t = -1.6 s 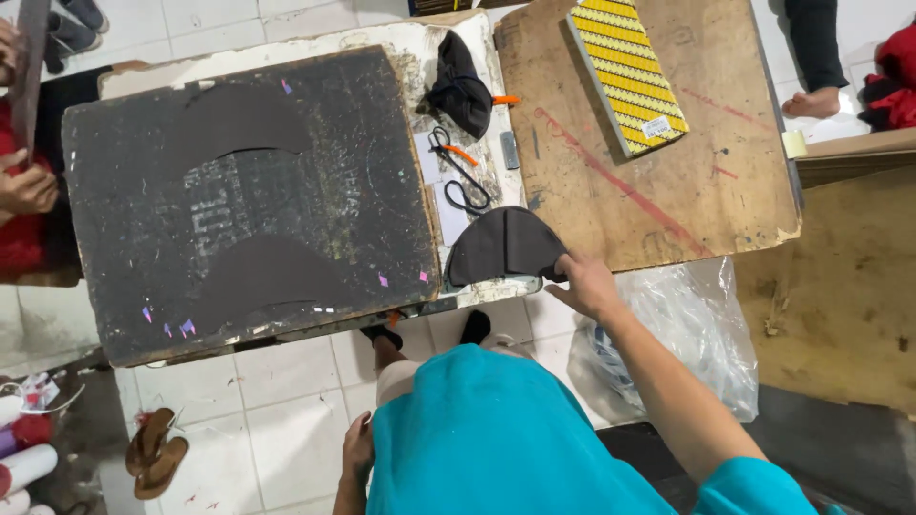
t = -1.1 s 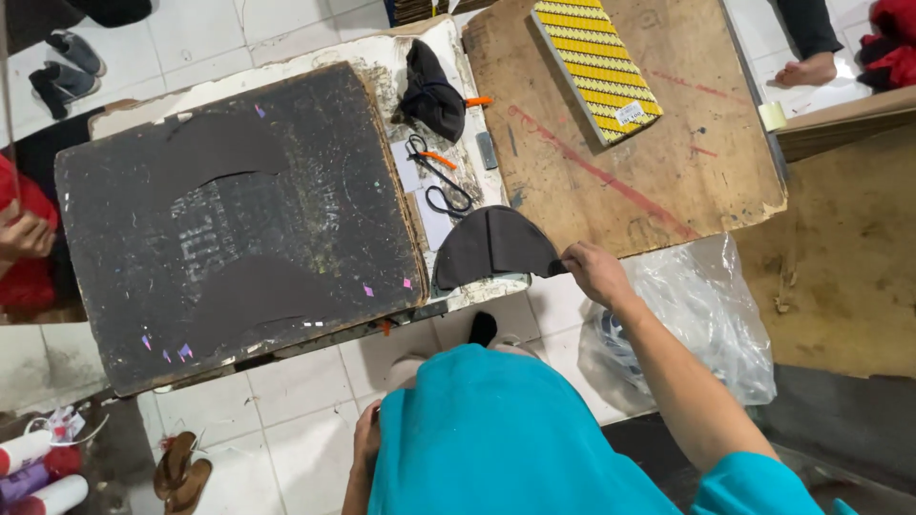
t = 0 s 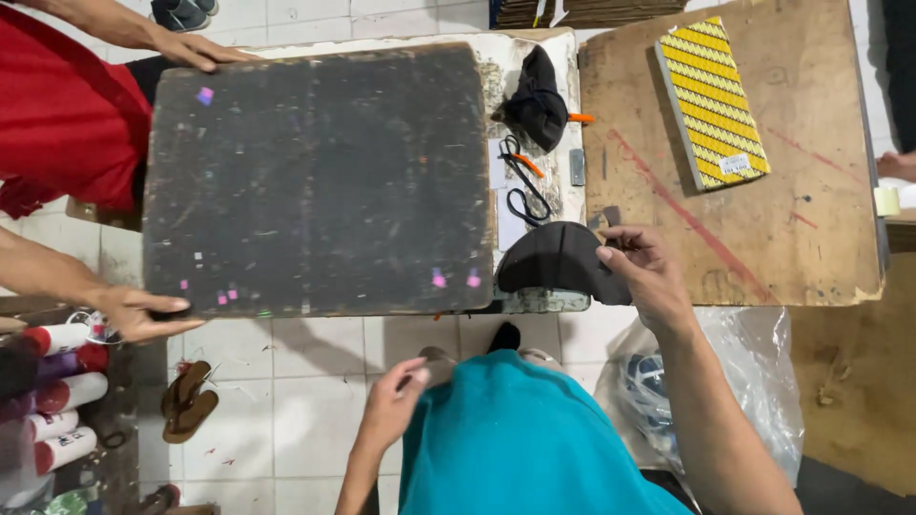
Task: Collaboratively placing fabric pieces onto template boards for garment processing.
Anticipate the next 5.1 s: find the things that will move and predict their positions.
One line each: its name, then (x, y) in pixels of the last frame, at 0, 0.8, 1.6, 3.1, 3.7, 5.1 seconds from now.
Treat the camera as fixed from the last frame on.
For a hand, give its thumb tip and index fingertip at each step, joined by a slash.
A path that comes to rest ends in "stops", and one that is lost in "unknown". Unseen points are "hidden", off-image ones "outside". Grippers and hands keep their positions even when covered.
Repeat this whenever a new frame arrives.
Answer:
black semicircular fabric piece: (561, 259) (379, 316) (369, 306) (396, 270) (270, 270) (251, 270)
left hand: (424, 374)/(426, 360) (357, 326)/(365, 315) (360, 269)/(366, 243) (157, 368)/(164, 381) (276, 245)/(273, 232) (295, 332)/(290, 283)
right hand: (603, 252)/(608, 233) (360, 314)/(360, 312) (404, 319)/(409, 315) (406, 285)/(408, 280) (289, 296)/(290, 286) (253, 293)/(254, 282)

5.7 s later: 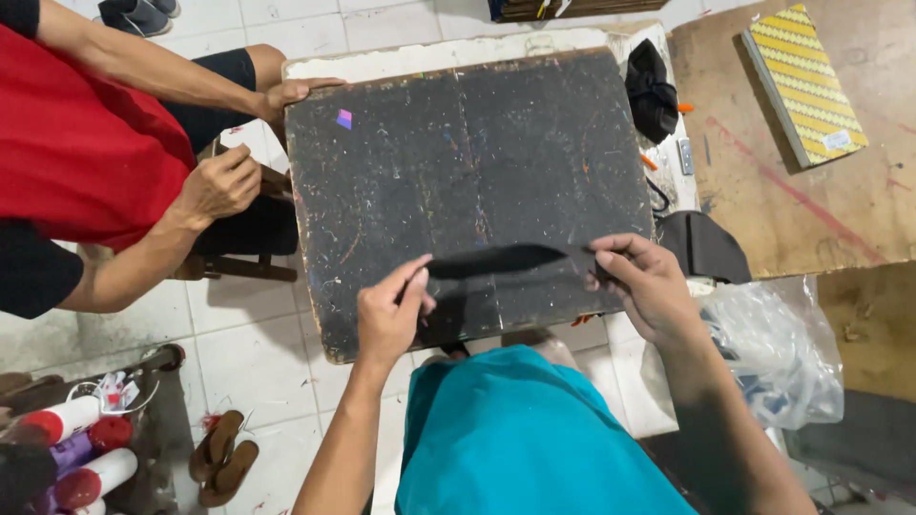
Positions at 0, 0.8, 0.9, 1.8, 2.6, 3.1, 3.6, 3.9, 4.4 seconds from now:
black semicircular fabric piece: (501, 259) (490, 250) (489, 257) (497, 284) (490, 277) (472, 285) (499, 277) stops
black semicircular fabric piece: (693, 245) (693, 245) (693, 245) (693, 245) (693, 245) (693, 245) (693, 245) (693, 245) (674, 251)
left hand: (422, 280)/(432, 263) (431, 281)/(434, 275) (432, 287)/(435, 283) (442, 320)/(440, 318) (521, 332)/(526, 286) (479, 345)/(460, 278) (476, 350)/(448, 299) (543, 274)/(520, 222) (544, 275)/(523, 224)
right hand: (596, 259)/(593, 247) (568, 264)/(564, 259) (567, 277)/(563, 270) (575, 302)/(571, 295) (538, 329)/(536, 279) (480, 285)/(473, 229) (556, 335)/(564, 281) (591, 317)/(611, 267) (745, 292)/(744, 277)

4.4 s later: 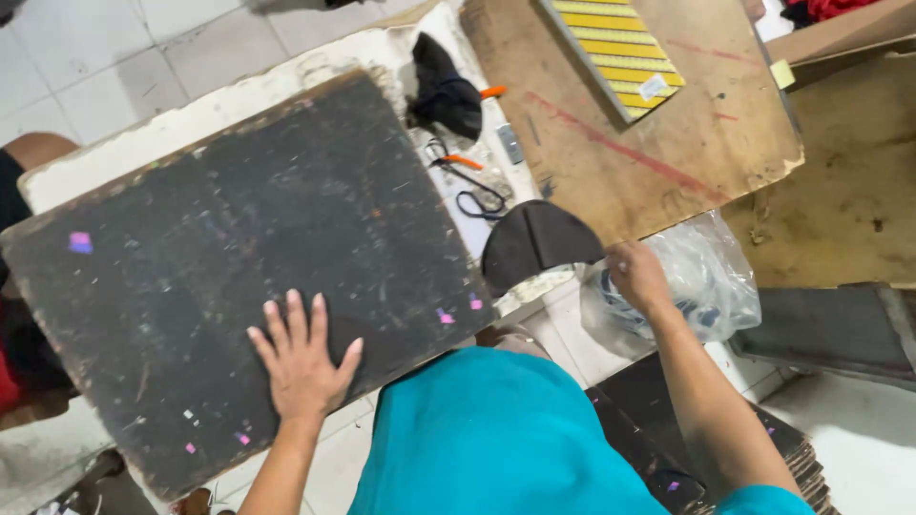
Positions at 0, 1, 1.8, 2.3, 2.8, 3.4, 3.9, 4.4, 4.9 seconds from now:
black semicircular fabric piece: (535, 239) (548, 235) (224, 451) (241, 373) (182, 200) (216, 195) (225, 199) (230, 202) (213, 195)
left hand: (361, 345)/(320, 299) (332, 379)/(259, 383) outside/(207, 401) (213, 408)/(216, 400) (59, 255)/(60, 237) (148, 248)/(148, 236) (151, 263)/(154, 256) (159, 265)/(157, 260) (263, 256)/(231, 204)
right hand: (606, 266)/(602, 251) (595, 198)/(584, 193) (205, 493)/(212, 453) (240, 366)/(239, 359) (261, 169)/(261, 164) (297, 203)/(296, 199) (314, 207)/(311, 201) (315, 207)/(314, 201) (208, 246)/(184, 198)

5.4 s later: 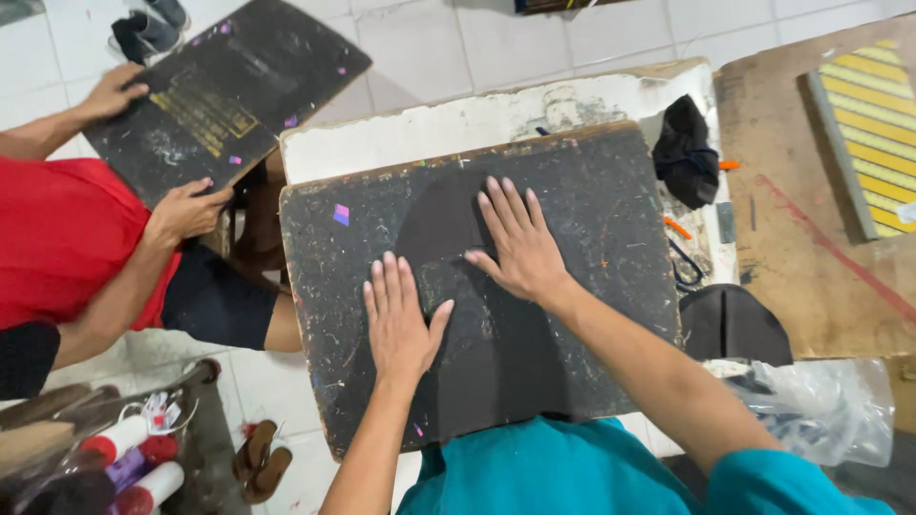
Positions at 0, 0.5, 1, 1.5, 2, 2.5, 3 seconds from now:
left hand: (451, 303)/(403, 262) (430, 329)/(375, 297) (333, 506)/(327, 498) (514, 448)/(524, 456) (530, 460)/(521, 451) (542, 463)/(526, 453) (544, 473)/(523, 458)
right hand: (466, 258)/(481, 197) (626, 338)/(637, 298) (780, 341)/(777, 331) (769, 366)/(780, 358) (758, 370)/(775, 354) (763, 368)/(779, 360) (787, 350)/(779, 338)

